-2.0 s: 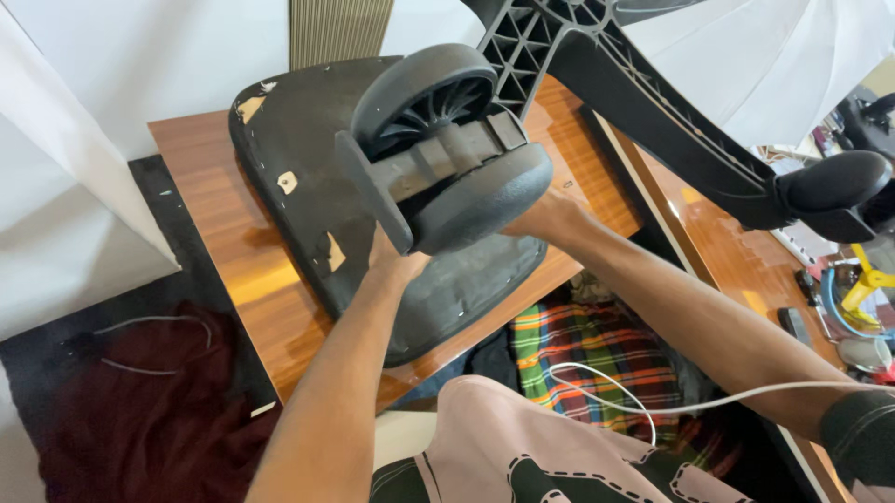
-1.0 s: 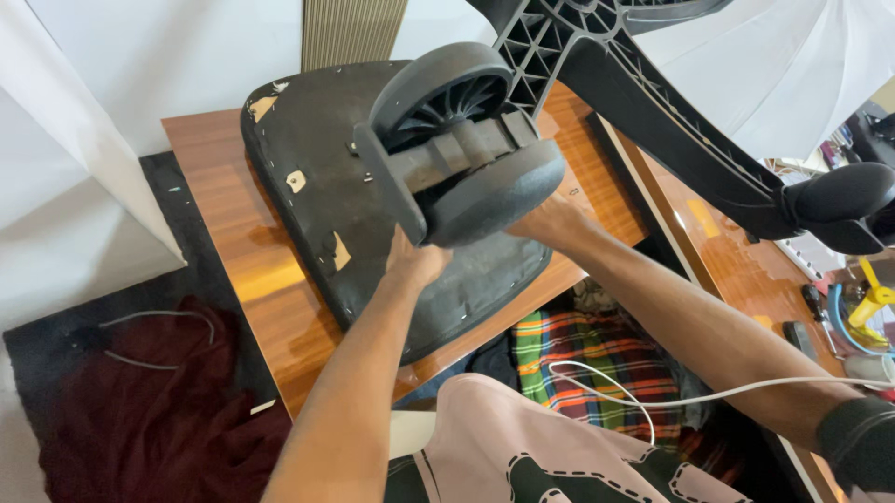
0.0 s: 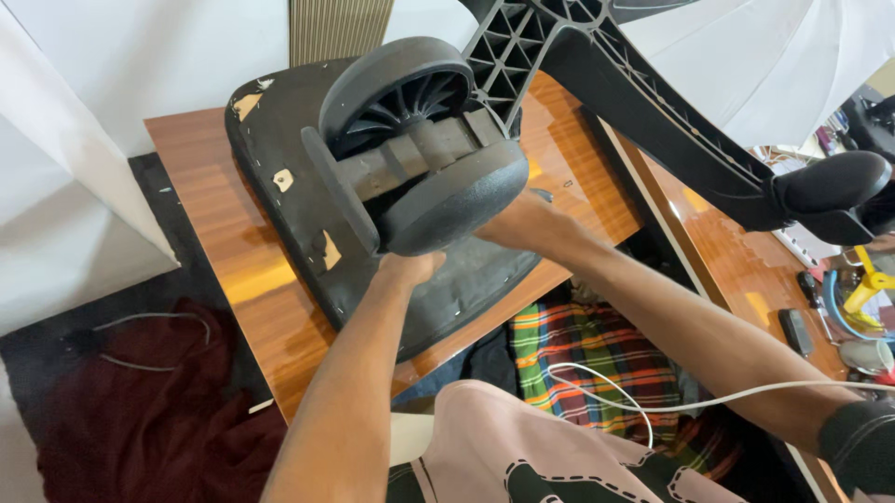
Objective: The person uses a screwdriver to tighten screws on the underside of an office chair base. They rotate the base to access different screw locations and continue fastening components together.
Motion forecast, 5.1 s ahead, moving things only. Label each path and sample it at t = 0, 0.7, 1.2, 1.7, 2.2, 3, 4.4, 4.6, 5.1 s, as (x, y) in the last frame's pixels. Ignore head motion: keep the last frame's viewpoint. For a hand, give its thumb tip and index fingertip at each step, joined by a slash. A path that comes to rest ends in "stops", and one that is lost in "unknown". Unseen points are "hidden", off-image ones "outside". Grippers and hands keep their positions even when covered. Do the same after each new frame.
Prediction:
black office chair with wheeled base: (417, 159) (417, 159) (417, 159) (417, 159) (417, 159) (420, 156) (380, 141) (392, 140) (410, 153)
black-handled screwdriver: hidden hidden hidden hidden hidden (567, 196) (524, 210) (523, 218) (509, 217)
left hand: (441, 248)/(439, 219) (439, 237)/(425, 202) (433, 234)/(423, 199) (429, 247)/(410, 211) (446, 235)/(434, 216) (443, 353)/(418, 281) (295, 279)/(304, 265) (445, 132)/(487, 164) (703, 121)/(696, 134)
right hand: (460, 219)/(451, 207) (460, 208)/(452, 190) (471, 216)/(462, 196) (463, 209)/(456, 183) (473, 213)/(465, 185) (591, 193)/(594, 172) (546, 219)/(550, 197) (533, 228)/(538, 203) (526, 232)/(527, 201)

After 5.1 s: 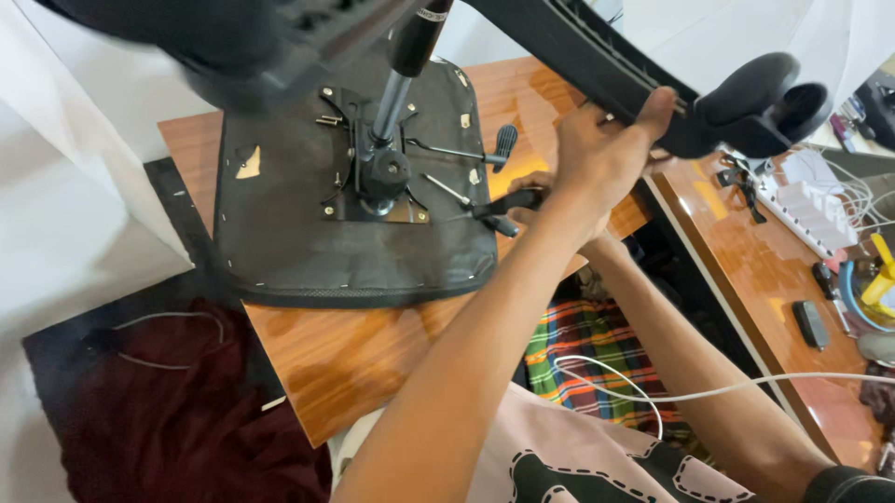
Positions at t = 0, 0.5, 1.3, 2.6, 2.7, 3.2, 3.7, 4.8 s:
black office chair with wheeled base: (380, 142) (379, 154) (387, 173) (379, 143) stops
black-handled screwdriver: (496, 207) (491, 206) (482, 205) (457, 193) (455, 192) (462, 189) (463, 181) (465, 195)
left hand: (669, 92)/(668, 107) (591, 147)/(566, 145) (373, 128)/(365, 106) (426, 273)/(420, 263) (425, 274)/(419, 265) (425, 268)/(413, 252) (423, 271)/(415, 254) (416, 258)/(415, 247)
right hand: (513, 221)/(514, 190) (595, 181)/(585, 168) (500, 206)/(495, 185) (452, 187)/(459, 176) (453, 187)/(456, 179) (464, 179)/(469, 165) (470, 158)/(477, 157) (471, 192)/(471, 183)

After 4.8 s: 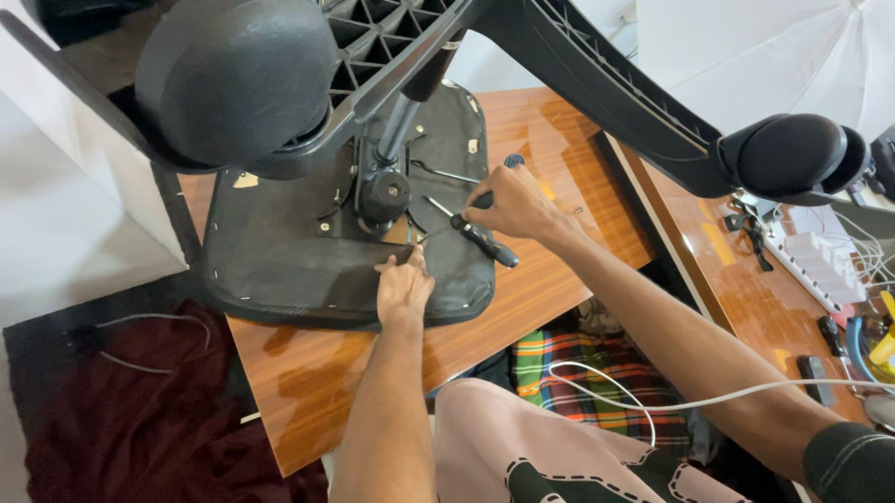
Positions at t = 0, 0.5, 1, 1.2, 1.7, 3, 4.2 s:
right hand: (469, 213)/(470, 205) (468, 215)/(471, 208) (461, 214)/(468, 200) (462, 216)/(467, 200) (467, 215)/(450, 204) (468, 214)/(470, 203) (469, 219)/(476, 208)

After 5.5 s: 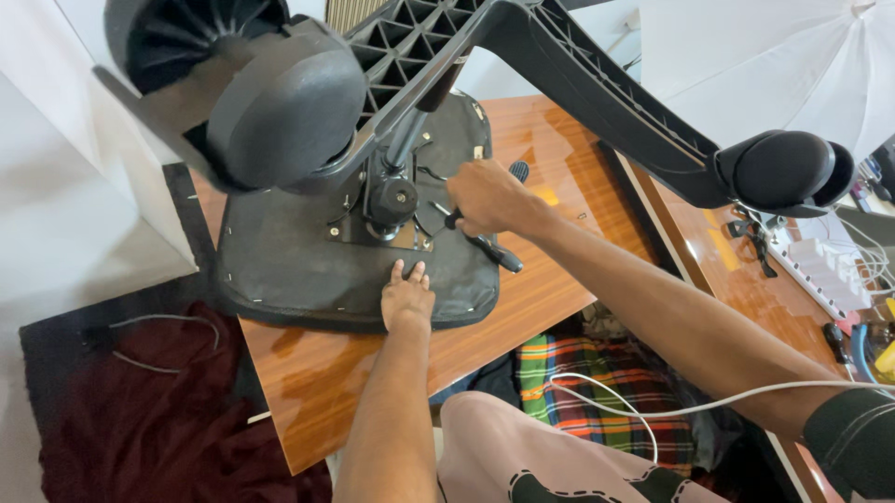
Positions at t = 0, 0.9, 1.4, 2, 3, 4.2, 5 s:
black-handled screwdriver: (454, 218) (468, 221) (467, 220) (457, 221) (466, 218) (460, 220) (470, 227)
left hand: (420, 302)/(427, 286) (422, 299)/(427, 279) (421, 304)/(427, 283) (422, 305)/(427, 288) (423, 297)/(426, 279) (418, 282)/(423, 258) (414, 274)/(415, 254)

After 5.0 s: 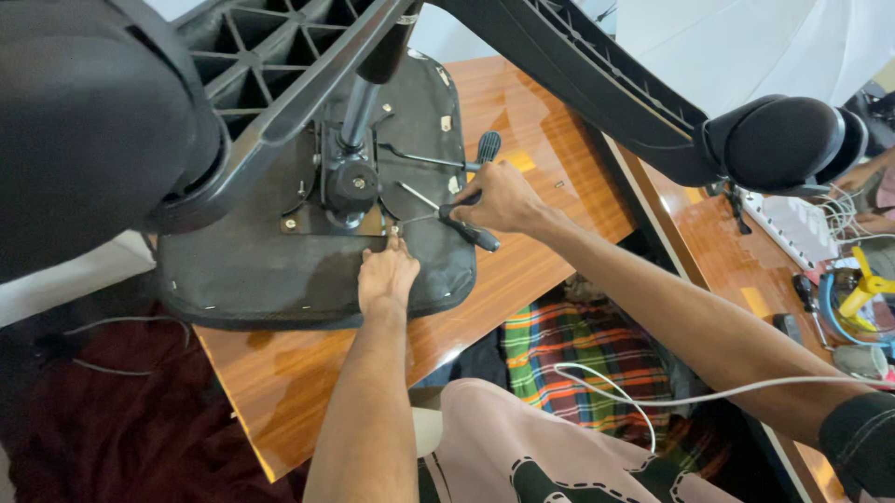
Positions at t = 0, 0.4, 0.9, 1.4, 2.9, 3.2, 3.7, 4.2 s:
black-handled screwdriver: (449, 211) (447, 209) (431, 203) (427, 206) (437, 208) (439, 206) (440, 210) (452, 218)
left hand: (393, 261)/(393, 239) (389, 269)/(392, 257) (395, 269)/(393, 265) (390, 274)/(390, 269) (389, 271)/(392, 264) (388, 270)/(390, 263) (391, 273)/(394, 264) (389, 275)/(390, 253)
right hand: (458, 215)/(456, 201) (453, 212)/(456, 200) (439, 202)/(438, 192) (451, 212)/(441, 201) (443, 209)/(459, 210) (451, 213)/(446, 197) (444, 216)/(452, 210) (457, 221)/(469, 223)

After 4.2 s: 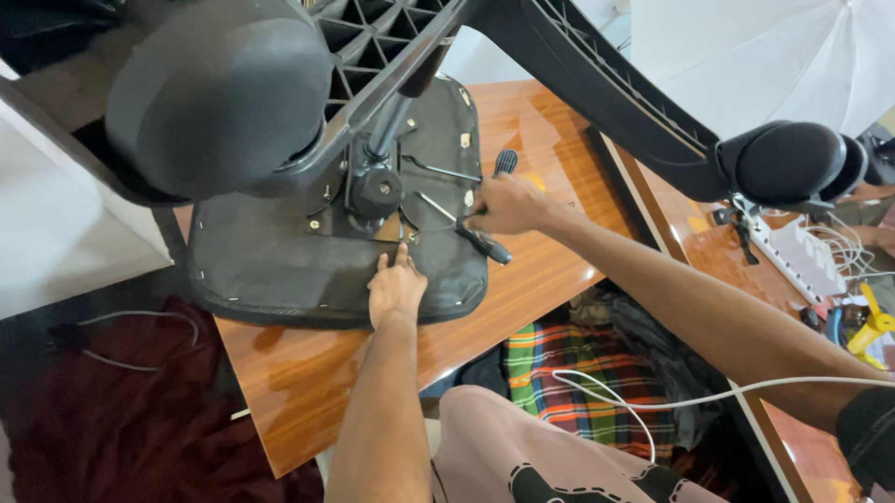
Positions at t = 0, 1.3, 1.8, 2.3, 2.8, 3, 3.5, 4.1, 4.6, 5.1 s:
black office chair with wheeled base: (378, 156) (383, 162) (383, 159) (389, 161) (382, 169) (379, 173) (370, 173) (377, 172) (405, 171) (419, 163)
black-handled screwdriver: (466, 222) (512, 245) (503, 238) (493, 266) (441, 314) (435, 323) (569, 254) (525, 217) (530, 265) (576, 267)
left hand: (402, 277)/(404, 256) (410, 349)/(392, 333) (406, 333)/(366, 315) (388, 300)/(335, 295) (291, 266)/(251, 246) (292, 276)/(253, 258) (367, 337)/(284, 337) (327, 339)/(294, 326) (282, 297)/(239, 294) (292, 282)/(234, 274)
right hand: (471, 225)/(482, 228) (481, 226)/(497, 245) (476, 220)/(480, 234) (470, 247)/(477, 261) (416, 290)/(418, 307) (410, 303)/(409, 320) (547, 242)/(549, 255) (497, 210)/(505, 222) (503, 252)/(506, 266) (545, 261)/(551, 269)

